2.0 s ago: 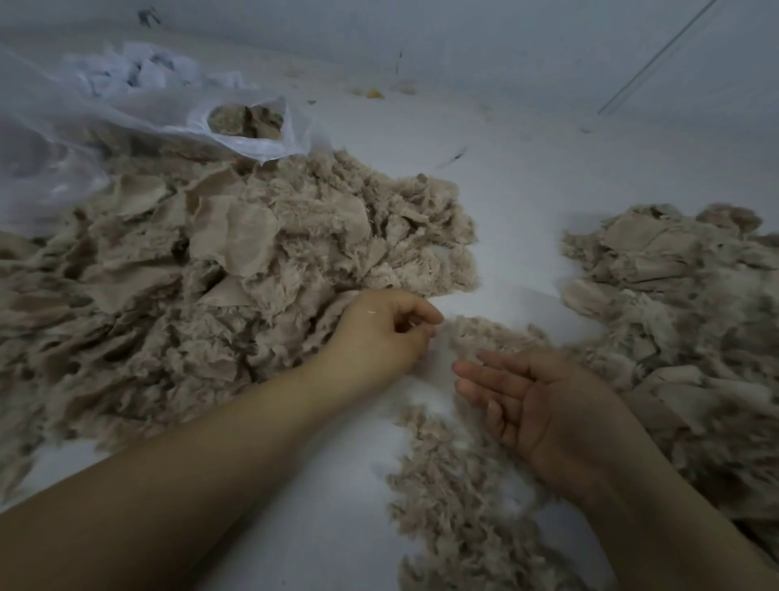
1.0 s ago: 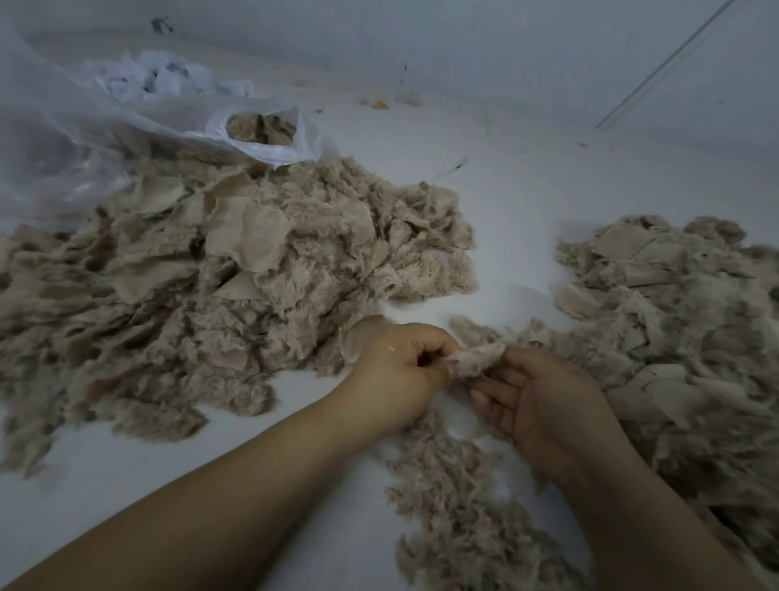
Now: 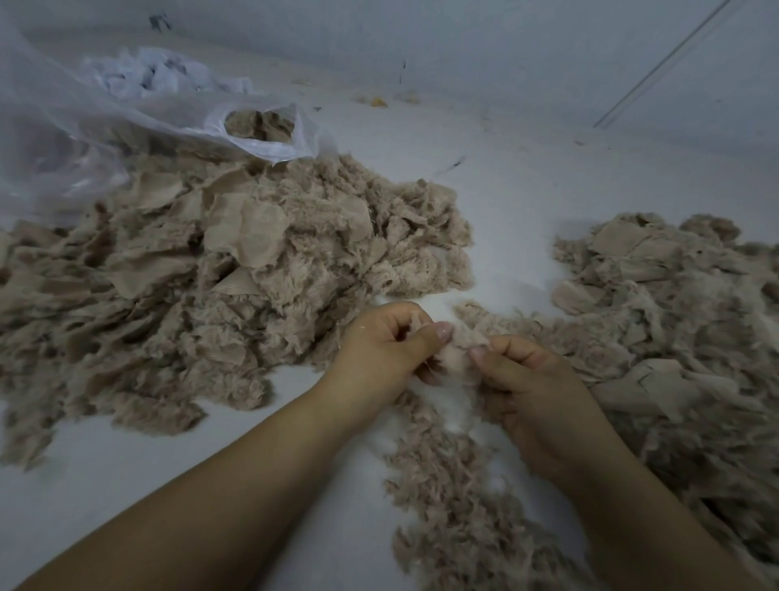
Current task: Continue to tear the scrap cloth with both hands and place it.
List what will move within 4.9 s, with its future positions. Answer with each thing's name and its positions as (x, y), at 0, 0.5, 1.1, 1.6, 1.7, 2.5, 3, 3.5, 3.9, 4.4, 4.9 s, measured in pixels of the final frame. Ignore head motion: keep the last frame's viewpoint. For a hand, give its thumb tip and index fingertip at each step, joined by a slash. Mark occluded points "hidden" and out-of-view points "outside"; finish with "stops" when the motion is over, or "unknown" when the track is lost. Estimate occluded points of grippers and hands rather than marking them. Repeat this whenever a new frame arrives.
beige cloth scrap: (455, 353) (467, 374) (476, 373) (458, 341) (458, 335) (356, 337) stops
beige cloth scrap: hidden hidden hidden hidden hidden hidden (470, 392) (451, 360) (454, 364) (453, 362) (460, 356)
left hand: (441, 325)/(433, 348) (444, 329)/(431, 360) (479, 358)/(444, 378) (442, 325)/(430, 350) (452, 334)/(435, 351) (471, 332)/(476, 334) (444, 437)/(458, 423) (427, 337)/(438, 344) (433, 361)/(453, 350) (464, 363)/(450, 362) (449, 350)/(432, 368)
right hand: (474, 356)/(475, 367) (470, 336)/(470, 381) (482, 331)/(460, 371) (472, 337)/(476, 382) (468, 338)/(470, 380) (482, 339)/(478, 346) (481, 340)/(479, 353) (471, 353)/(465, 357) (470, 330)/(462, 370) (465, 343)/(462, 363) (458, 354)/(469, 377)

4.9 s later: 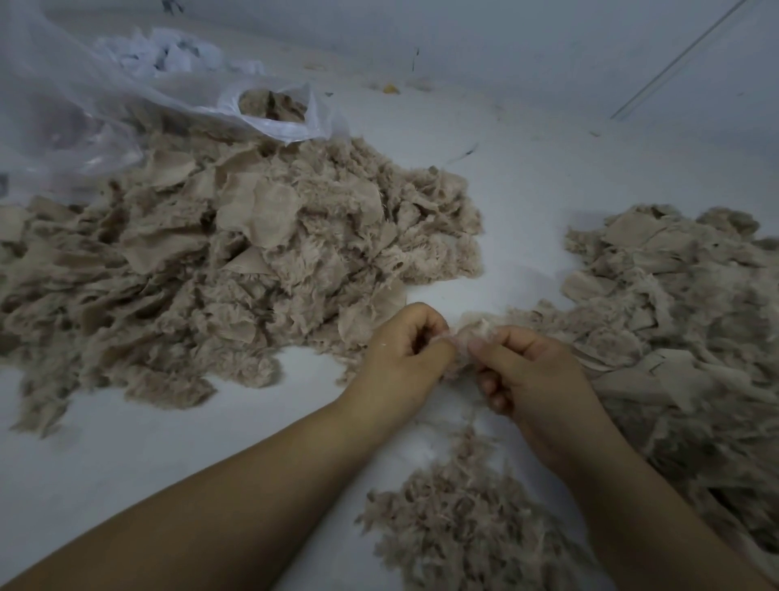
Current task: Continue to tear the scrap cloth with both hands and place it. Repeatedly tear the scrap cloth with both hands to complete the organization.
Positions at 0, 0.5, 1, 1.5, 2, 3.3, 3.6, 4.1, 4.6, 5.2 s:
beige cloth scrap: (469, 341) (466, 361) (466, 348) (469, 341) hidden hidden hidden hidden hidden hidden
beige cloth scrap: hidden hidden hidden hidden (482, 345) (466, 333) (461, 350) (455, 326) hidden hidden
beige cloth scrap: hidden hidden hidden hidden hidden hidden hidden hidden (486, 359) (477, 328)
left hand: (458, 335)/(441, 352) (450, 316)/(438, 366) (452, 337)/(440, 346) (466, 366)/(451, 318) (379, 303)/(370, 305) (452, 337)/(459, 335) (460, 323)/(452, 337) (434, 313)/(430, 318) (455, 333)/(464, 309) (458, 313)/(457, 319)
right hand: (467, 339)/(478, 361) (466, 333)/(470, 359) (481, 328)/(461, 348) (484, 328)/(468, 344) (490, 328)/(493, 350) (471, 334)/(476, 319) (464, 345)/(465, 344) (484, 335)/(477, 345) (506, 319)/(504, 347) (504, 321)/(492, 317)

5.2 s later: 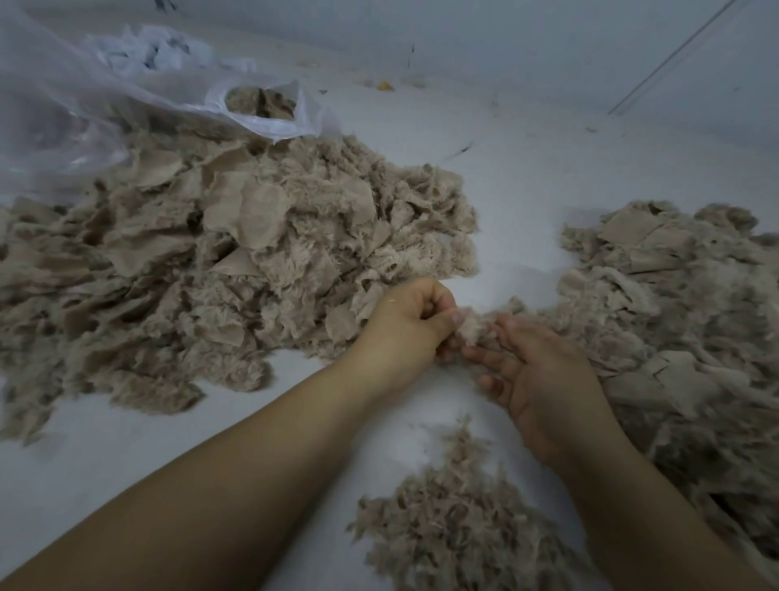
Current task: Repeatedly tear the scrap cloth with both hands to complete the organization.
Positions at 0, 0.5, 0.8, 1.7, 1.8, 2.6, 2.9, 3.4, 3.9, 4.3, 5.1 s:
beige cloth scrap: (471, 329) (464, 333) (468, 339) (463, 345) (463, 340) (469, 356) (467, 354) (429, 308) (387, 315) hidden hidden
beige cloth scrap: hidden hidden hidden hidden hidden hidden hidden hidden (487, 357) (447, 329) (465, 345)
left hand: (452, 314)/(450, 320) (441, 331)/(462, 308) (426, 326)/(456, 308) (444, 322)/(446, 315) (450, 325)/(455, 317) (445, 334)/(456, 319) (444, 332)/(467, 327) (404, 290)/(428, 282) (482, 363)/(476, 368) (427, 294)/(434, 314) (462, 311)/(441, 302)
right hand: (499, 321)/(486, 317) (481, 322)/(470, 336) (480, 332)/(470, 345) (469, 323)/(456, 342) (455, 344)/(459, 342) (483, 351)/(460, 348) (461, 345)/(457, 345) (477, 362)/(468, 343) (507, 374)/(504, 346) (497, 359)/(491, 333) (475, 331)/(469, 344)

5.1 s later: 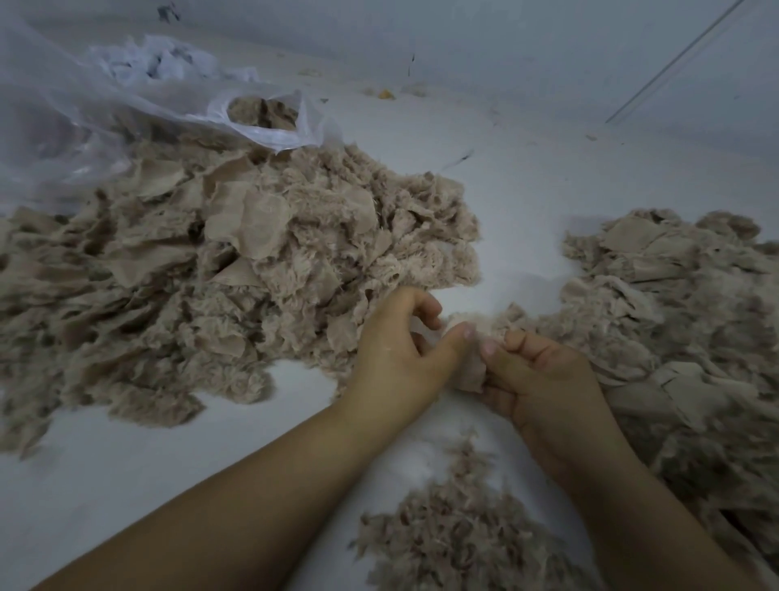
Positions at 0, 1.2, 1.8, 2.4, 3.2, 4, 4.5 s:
beige cloth scrap: hidden hidden (474, 344) (468, 350) (467, 350) (462, 342) (364, 285)
left hand: (465, 321)/(444, 312) (492, 348)/(497, 352) (440, 337)/(457, 333) (440, 321)/(445, 327) (461, 341)/(460, 314) (452, 321)/(443, 308) (487, 361)/(493, 332)
right hand: (479, 342)/(473, 355) (513, 326)/(503, 344) (491, 333)/(491, 322) (497, 347)/(492, 335) (478, 336)/(468, 354) (491, 330)/(477, 359) (517, 319)/(516, 361)

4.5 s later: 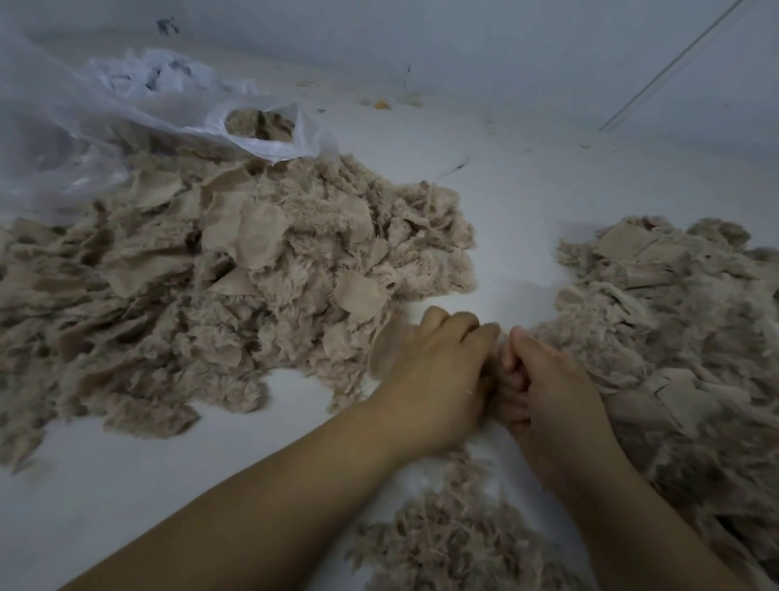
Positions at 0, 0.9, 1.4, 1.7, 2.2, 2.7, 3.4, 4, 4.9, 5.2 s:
frayed beige cloth scrap: hidden (471, 358) (506, 340) (485, 358) (467, 352) (440, 331) hidden hidden hidden hidden
beige cloth scrap: hidden hidden hidden hidden hidden hidden (477, 335) (472, 334) (444, 331) (433, 318)
left hand: (483, 369)/(488, 339) (440, 321)/(444, 330) (468, 436)/(468, 452) (471, 331)/(462, 331) (449, 313)/(450, 337) (424, 294)/(429, 328) (498, 370)/(477, 353) (449, 299)/(464, 341) (429, 319)/(430, 330) (422, 301)/(419, 324)
right hand: (511, 326)/(510, 369) (487, 343)/(482, 366) (518, 330)/(524, 359) (496, 330)/(496, 363) (474, 346)/(482, 371) (484, 354)/(486, 335) (499, 331)/(490, 346) (492, 341)/(482, 359) (494, 335)/(482, 357) (465, 352)/(445, 369)

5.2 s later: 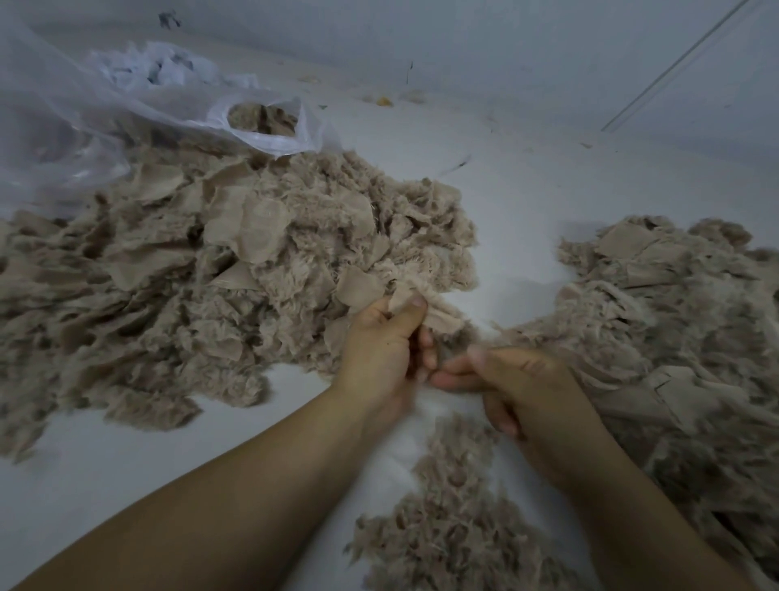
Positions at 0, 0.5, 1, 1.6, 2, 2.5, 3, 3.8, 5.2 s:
beige cloth scrap: (435, 314) (470, 344) hidden hidden hidden hidden hidden hidden hidden
beige cloth scrap: hidden hidden hidden (476, 348) (487, 356) (481, 349) (484, 366) (443, 320) hidden
left hand: (424, 298)/(421, 320) (455, 318)/(455, 345) (463, 351)/(475, 332) (462, 336)/(474, 337) (486, 348)/(488, 321) (470, 331)/(458, 314) (492, 348)/(474, 308) (424, 286)/(429, 306) (468, 307)/(466, 323)
right hand: (467, 349)/(446, 365) (496, 326)/(475, 355) (517, 327)/(503, 350) (484, 337)/(477, 337) (485, 334)/(480, 339) (492, 336)/(485, 339) (490, 325)/(475, 338) (503, 333)/(486, 344) (465, 346)/(465, 370)

